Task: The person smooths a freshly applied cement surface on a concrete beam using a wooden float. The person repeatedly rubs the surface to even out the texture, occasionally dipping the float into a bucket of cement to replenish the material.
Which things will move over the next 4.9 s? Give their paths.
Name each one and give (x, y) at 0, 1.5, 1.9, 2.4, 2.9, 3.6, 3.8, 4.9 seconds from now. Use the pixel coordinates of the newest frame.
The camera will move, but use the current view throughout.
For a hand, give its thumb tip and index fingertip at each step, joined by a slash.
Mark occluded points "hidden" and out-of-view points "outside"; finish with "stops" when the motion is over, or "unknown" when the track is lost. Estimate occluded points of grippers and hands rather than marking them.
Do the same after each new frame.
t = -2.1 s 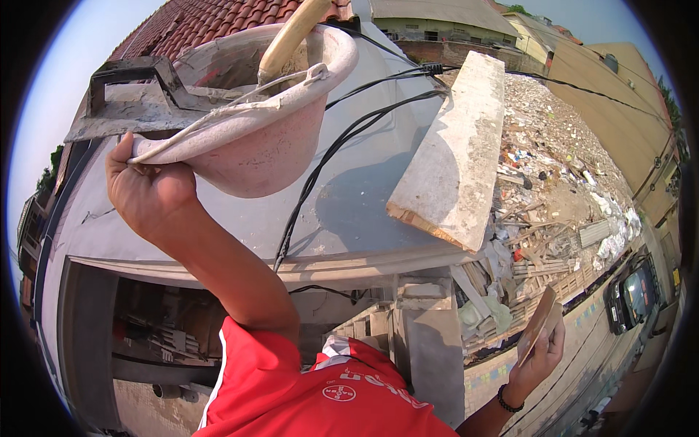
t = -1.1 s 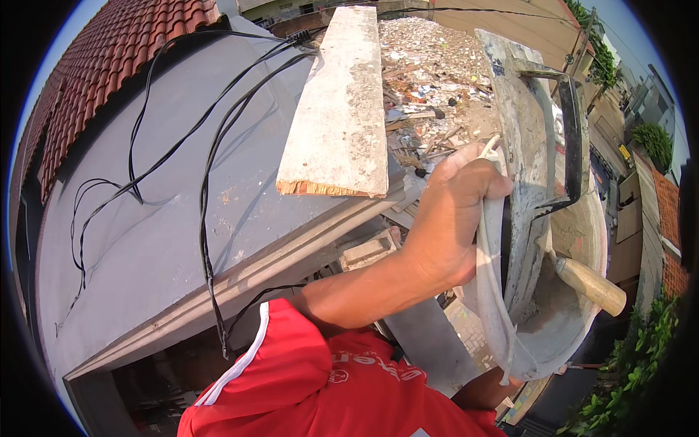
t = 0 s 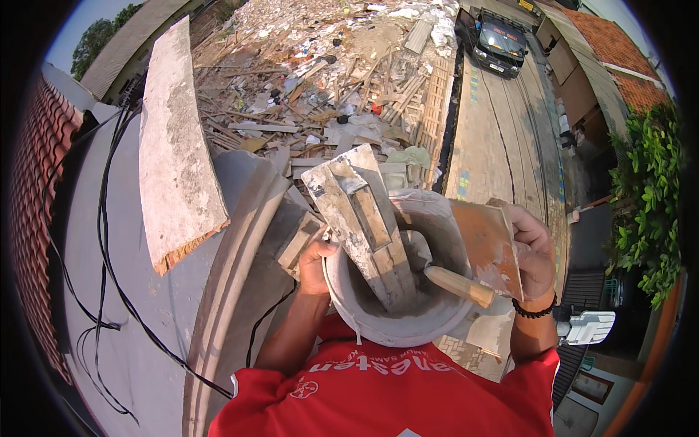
white cement bucket: (399, 273) (397, 267) (399, 265) (393, 266) (395, 267) (397, 270) (397, 270) (362, 263)
wooden float: (485, 249) (476, 215) (422, 229) (491, 239) (394, 278) (384, 288) (386, 291) (465, 307)
rectangular metal finishing trowel: (360, 219) (508, 169) (508, 195) (477, 195) (484, 195) (486, 200) (486, 201) (439, 177)
wooden-handled mason's trowel: (439, 275) (435, 273) (431, 270) (430, 271) (461, 279) (436, 273) (437, 273) (409, 263)
left hand: (330, 249)/(349, 212) (329, 245)/(356, 219) (331, 246)/(356, 224) (327, 248)/(364, 210) (332, 253)/(357, 221) (332, 259)/(357, 223) (333, 260)/(355, 224) (285, 257)/(302, 228)
right hand: (511, 247)/(488, 204) (475, 237)/(495, 191) (437, 244)/(445, 212) (493, 261)/(507, 214) (398, 271)/(395, 257) (388, 280)/(382, 269) (389, 284)/(381, 273) (477, 290)/(459, 270)

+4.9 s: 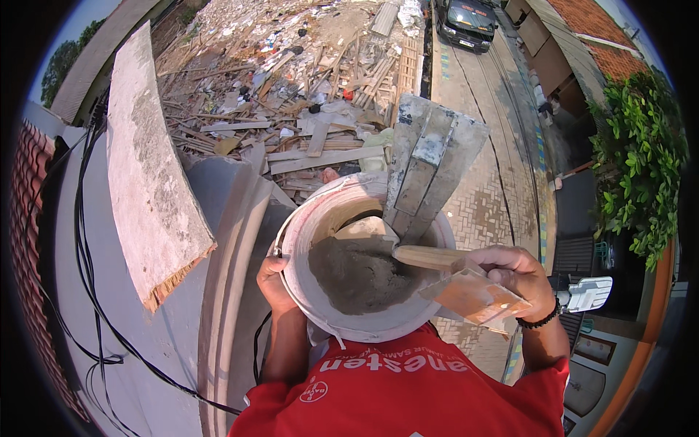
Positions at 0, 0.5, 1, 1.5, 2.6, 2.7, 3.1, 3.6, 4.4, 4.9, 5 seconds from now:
white cement bucket: (360, 260) (360, 257) (335, 256) (321, 252) (314, 254) stops
wooden float: (475, 297) (543, 261) (549, 318) (518, 307) (519, 313) (518, 306) (511, 310) (513, 301) (520, 310) (504, 322) (512, 314)
rectangular metal finishing trowel: (431, 162) (406, 164) (344, 154) (323, 156) (314, 157) stops
wooden-handled mason's trowel: (408, 255) (400, 254) (366, 252) (352, 248) (343, 249) stops
left hand: (279, 263)/(293, 230) (270, 256)/(283, 233) (253, 254)/(268, 232) (243, 252)/(257, 231) (240, 252)/(251, 232) stops
right hand: (486, 279)/(465, 259) (562, 261)/(548, 235) (557, 325)/(557, 307) (517, 316)/(533, 300) (516, 322)/(531, 306) (517, 317)/(531, 300) (510, 321)/(524, 304) (511, 311)/(526, 294) (518, 320)/(533, 303) (502, 336)/(516, 317) (509, 328)/(524, 310)

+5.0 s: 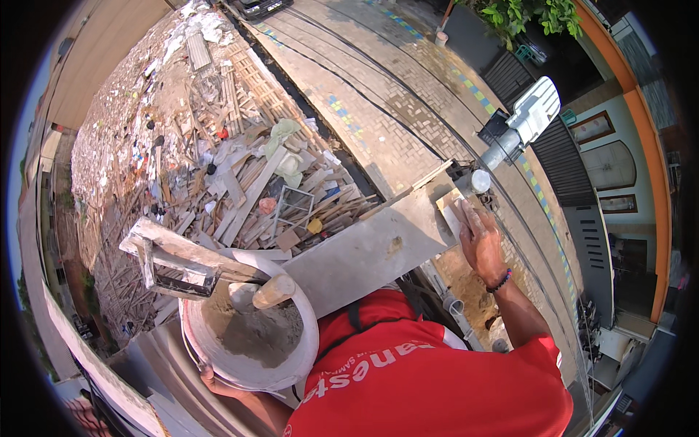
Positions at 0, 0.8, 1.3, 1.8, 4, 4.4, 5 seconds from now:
wooden float: (457, 215) (436, 225) (469, 204) (461, 194) (436, 211) (450, 192) (438, 209)
rectangular metal finishing trowel: (183, 261) (180, 266) (175, 271) stops
wooden-handled mason's trowel: (263, 297) (260, 298) (254, 301) (250, 301) stops
right hand: (466, 229)/(464, 202) (446, 241)/(442, 212) (477, 212)/(476, 189) (464, 195)/(458, 179) (451, 223)/(449, 196) (460, 205)/(460, 180) (453, 221)/(450, 193)

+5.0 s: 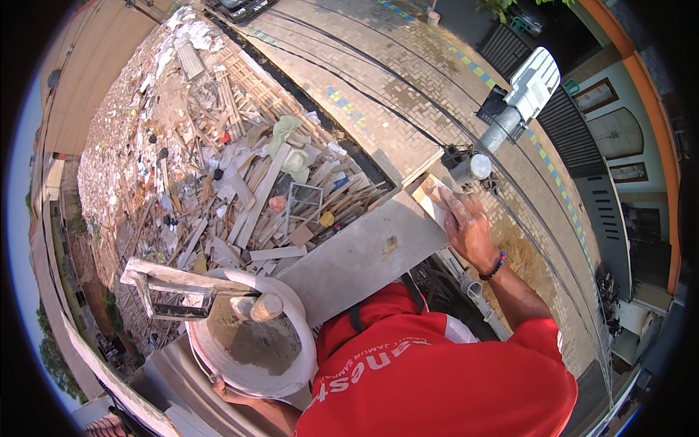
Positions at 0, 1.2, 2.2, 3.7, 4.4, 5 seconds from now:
wooden float: (436, 202) (482, 205) (446, 188) (442, 189) (446, 206) (425, 235)
right hand: (453, 213)/(447, 185) (487, 203)/(481, 186) (458, 201)/(455, 175) (451, 206)/(448, 177) (454, 224)/(450, 199) (442, 243)/(436, 217)

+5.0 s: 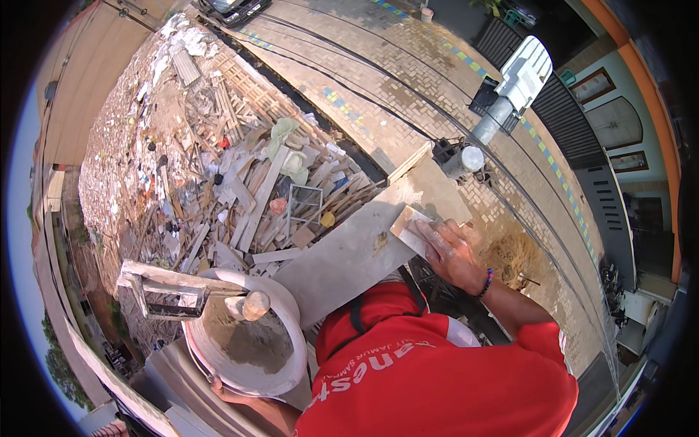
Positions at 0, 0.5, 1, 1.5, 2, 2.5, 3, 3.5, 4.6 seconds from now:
wooden float: (416, 231) (430, 189) (408, 217) (428, 189) (414, 219) (432, 197) (419, 210) (416, 203) (413, 210)
right hand: (434, 237)/(425, 211) (436, 212)/(430, 182) (426, 224)/(415, 197) (437, 210)/(428, 180) (428, 231)/(418, 205) (444, 214)/(437, 184) (431, 222)/(423, 194) (433, 212)/(422, 183) (433, 218)/(419, 193)

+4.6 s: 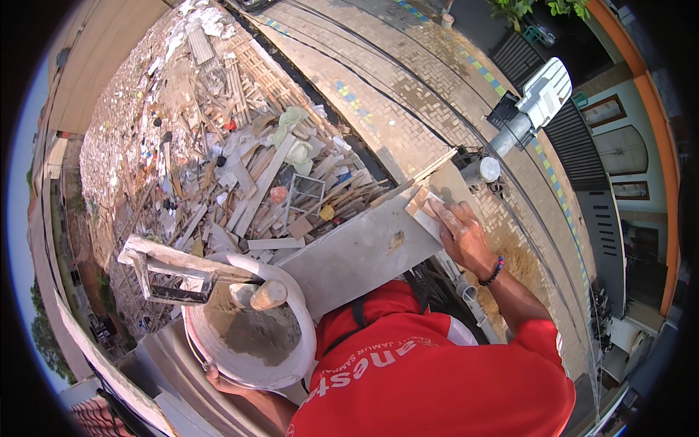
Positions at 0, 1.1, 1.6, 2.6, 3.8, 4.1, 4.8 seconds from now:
white cement bucket: (250, 322) (247, 321) (247, 321) (242, 321) (268, 320) stops
wooden float: (429, 213) (449, 205) (423, 219) (440, 222) (456, 251) (461, 195) (476, 199)
rectangular metal finishing trowel: (180, 271) (178, 271) (177, 270) (175, 270) (195, 262) stops
wooden-handled mason's trowel: (259, 299) (257, 298) (256, 296) (249, 295) (283, 297) stops
right hand: (447, 223)/(438, 197) (459, 221)/(455, 192) (445, 225)/(435, 199) (447, 239)/(445, 211) (466, 253)/(463, 222) (470, 200)/(467, 170) (487, 208)/(481, 181)

